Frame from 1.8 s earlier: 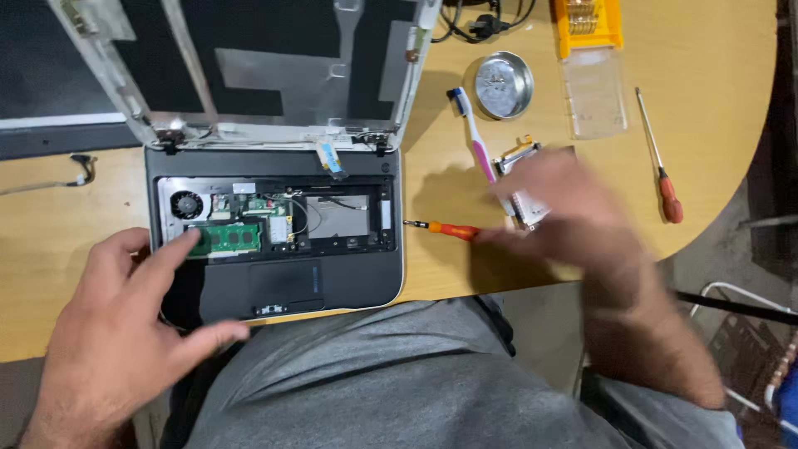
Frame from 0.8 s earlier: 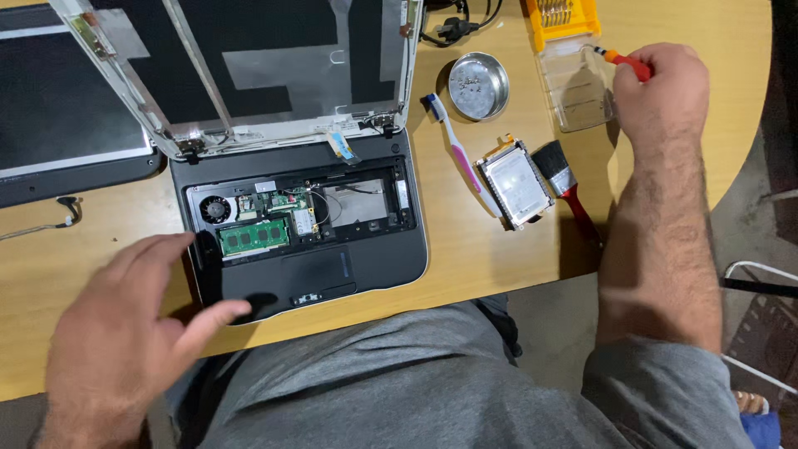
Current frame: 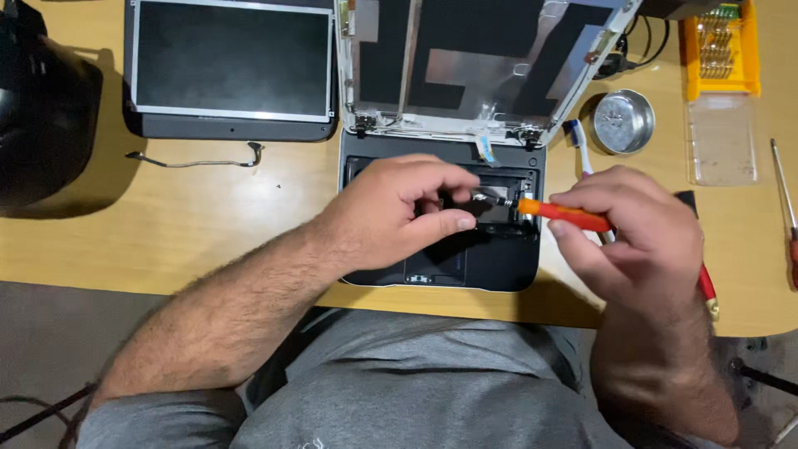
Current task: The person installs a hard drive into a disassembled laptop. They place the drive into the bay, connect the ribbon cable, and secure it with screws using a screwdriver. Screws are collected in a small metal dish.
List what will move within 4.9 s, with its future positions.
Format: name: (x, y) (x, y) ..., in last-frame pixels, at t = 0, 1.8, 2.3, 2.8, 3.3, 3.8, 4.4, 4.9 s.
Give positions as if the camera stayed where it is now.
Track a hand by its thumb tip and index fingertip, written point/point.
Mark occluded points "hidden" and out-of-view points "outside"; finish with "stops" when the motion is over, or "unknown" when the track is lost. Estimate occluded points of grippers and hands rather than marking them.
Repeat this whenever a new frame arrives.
red and orange bit screwdriver: (555, 212) (607, 289) stops
right hand: (551, 219)/(554, 203) (657, 267)/(657, 257) (656, 262)/(648, 254) (654, 257)/(644, 247) (653, 250)/(632, 245) (705, 285)/(705, 280) (635, 179)/(628, 174) (660, 176)/(655, 177)

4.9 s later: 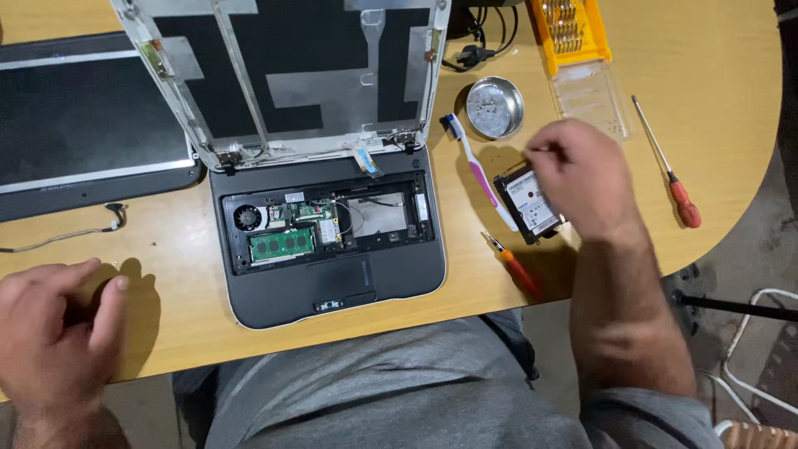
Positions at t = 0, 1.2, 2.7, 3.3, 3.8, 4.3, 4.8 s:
silver laptop hard drive: (530, 202) (500, 202) (380, 215) stops
left hand: (116, 276)/(92, 267) (316, 217)/(341, 197) (312, 239)/(315, 228) (315, 241)/(312, 229) (315, 239)/(309, 229) (315, 238)/(311, 230) (314, 247)/(331, 222)
right hand: (530, 151)/(528, 152) (508, 246)/(490, 152) (404, 251)/(365, 204) (402, 249)/(363, 208) (404, 247)/(365, 211) (405, 245)/(361, 212) (402, 247)/(360, 216)

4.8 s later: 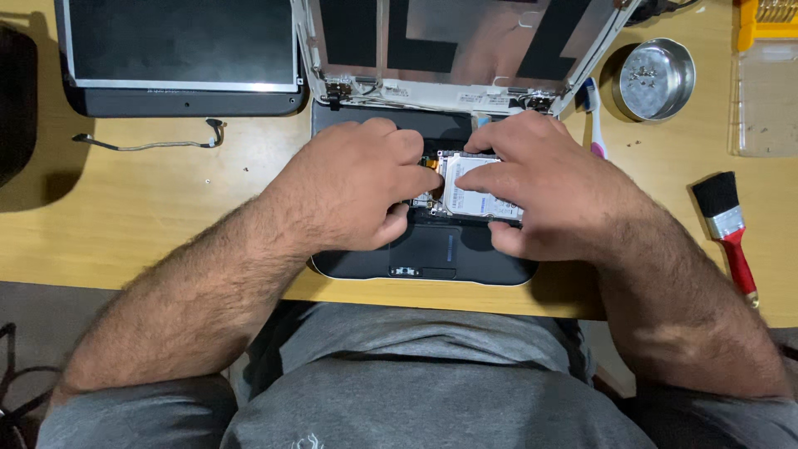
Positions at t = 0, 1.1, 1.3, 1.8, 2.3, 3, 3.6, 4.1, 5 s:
ribbon cable with blue tab: (481, 121) (481, 121) (481, 121) (481, 121) (481, 121) (481, 121) (476, 146) (474, 145) hidden
left hand: (405, 209)/(429, 185) (420, 214)/(433, 177) (414, 210)/(432, 178) (397, 212)/(425, 173) (399, 217)/(400, 185) (454, 217)/(450, 157) (435, 213)/(454, 149) (439, 215)/(449, 158) (461, 139)/(459, 144)
right hand: (498, 230)/(461, 184) (498, 230)/(454, 194) (498, 227)/(460, 199) (524, 225)/(502, 176) (529, 221)/(506, 186) (486, 218)/(490, 171) (480, 156)/(486, 153) (503, 155)/(497, 146) (530, 197)/(559, 206)

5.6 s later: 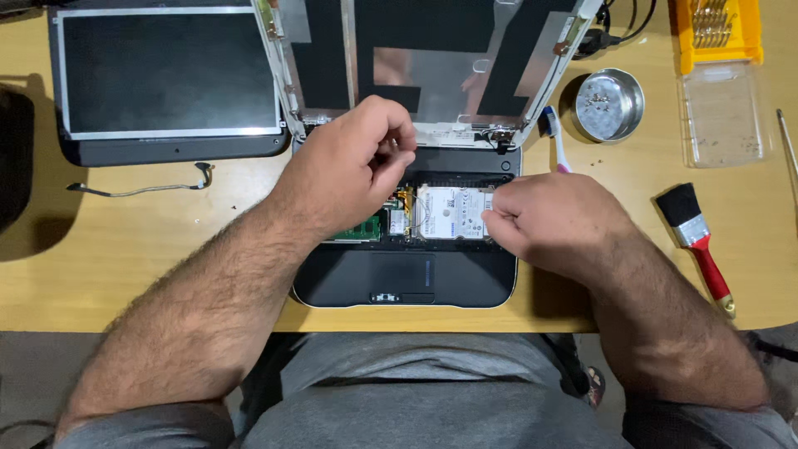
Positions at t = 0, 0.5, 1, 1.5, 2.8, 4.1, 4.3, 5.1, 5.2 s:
red and orange bit screwdriver: hidden hidden hidden hidden hidden (639, 220) (538, 221) (511, 200) (527, 194)
left hand: (399, 159)/(404, 145) (412, 183)/(417, 146) (410, 182)/(412, 160) (413, 232)/(414, 197) (373, 233)/(372, 209) (56, 209)/(55, 202) (152, 224)/(147, 209) (261, 219)/(260, 224) (332, 207)/(333, 210)
right hand: (492, 214)/(522, 229) (516, 221)/(513, 193) (500, 202)/(501, 190) (490, 231)/(482, 189) (457, 240)/(438, 209) (631, 235)/(637, 200) (542, 236)/(538, 201) (512, 208)/(518, 186) (525, 204)/(537, 178)

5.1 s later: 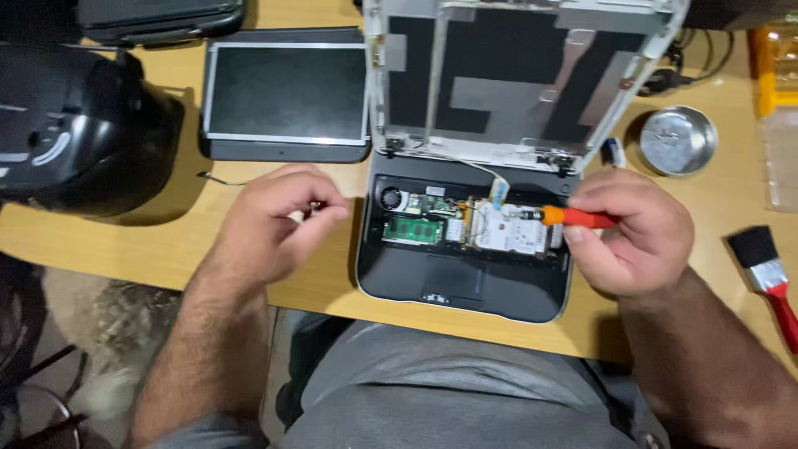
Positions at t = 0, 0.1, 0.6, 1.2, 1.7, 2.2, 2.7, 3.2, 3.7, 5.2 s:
red and orange bit screwdriver: (567, 217) (583, 212) (584, 220) (557, 223) (559, 229) (560, 233) (561, 238) (565, 235) (561, 226) (488, 239)
left hand: (347, 209)/(346, 213) (410, 200)/(410, 203) (476, 184)/(476, 181) (481, 189)/(482, 187) (487, 196)/(486, 193) (490, 201)/(493, 207) (496, 218)/(500, 223) (497, 219)/(501, 224) (500, 222)/(501, 222) (432, 224)/(434, 215)
right hand: (569, 224)/(576, 205) (581, 221)/(595, 198) (580, 237)/(600, 223) (559, 240)/(567, 232) (560, 244)/(566, 231) (560, 245)/(563, 234) (561, 248)/(563, 239) (559, 242)/(574, 227) (569, 241)/(589, 208) (488, 250)/(486, 227)

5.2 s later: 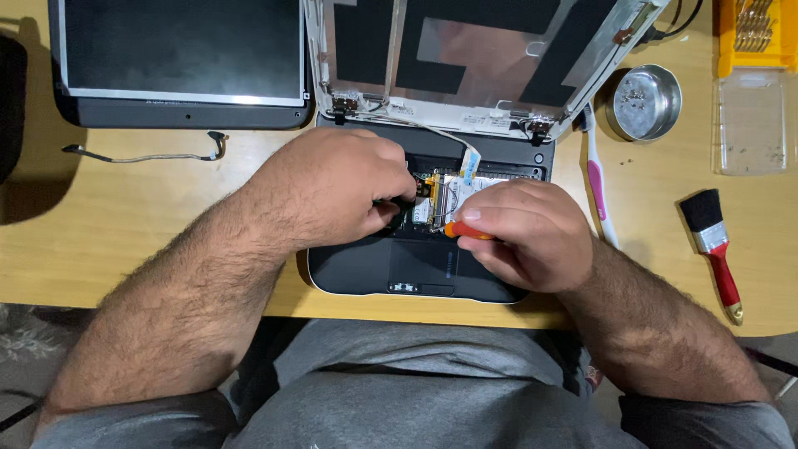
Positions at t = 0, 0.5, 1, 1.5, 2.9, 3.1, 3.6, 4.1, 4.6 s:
red and orange bit screwdriver: (466, 229) (458, 231) (438, 233) (438, 231) (451, 224) (447, 228) (454, 225) (450, 230) (447, 226)
left hand: (395, 208)/(397, 198) (396, 211)/(390, 200) (409, 217)/(414, 203) (428, 240)/(420, 220) (398, 198)/(417, 192) (402, 201)/(414, 193) stops
right hand: (465, 241)/(465, 218) (456, 243)/(453, 220) (445, 249)/(426, 222) (453, 249)/(434, 236) (442, 258)/(470, 229) (458, 246)/(453, 237) (462, 244)/(458, 225) (441, 258)/(477, 245) (446, 258)/(461, 217)

